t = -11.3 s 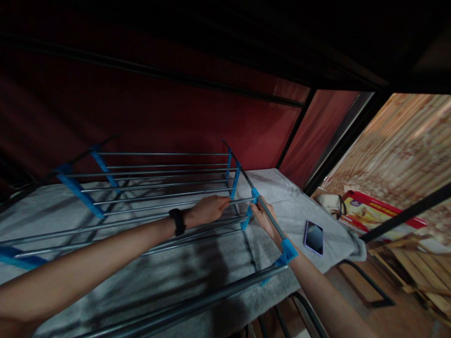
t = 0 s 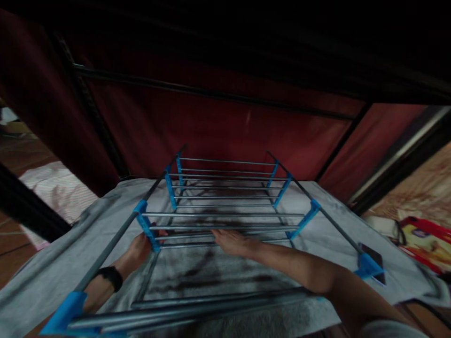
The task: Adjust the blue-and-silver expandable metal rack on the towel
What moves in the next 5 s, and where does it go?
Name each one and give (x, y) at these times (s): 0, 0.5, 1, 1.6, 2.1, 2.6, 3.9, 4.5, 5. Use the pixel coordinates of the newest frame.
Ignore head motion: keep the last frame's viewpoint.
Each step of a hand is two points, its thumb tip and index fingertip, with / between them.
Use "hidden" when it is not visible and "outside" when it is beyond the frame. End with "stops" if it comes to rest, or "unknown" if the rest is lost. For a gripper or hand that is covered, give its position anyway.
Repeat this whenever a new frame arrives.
blue-and-silver metal rack: (225, 222) (229, 215) (229, 215) (230, 210) (231, 211) (231, 211) (230, 210) (232, 212) (233, 216)
right hand: (218, 242)/(211, 234) (266, 240)/(255, 237) (325, 200)/(318, 201) (315, 201)/(305, 204) (315, 201)/(305, 203) (316, 201)/(304, 202) (315, 201)/(306, 204) (315, 202)/(307, 204) (314, 205)/(309, 204)

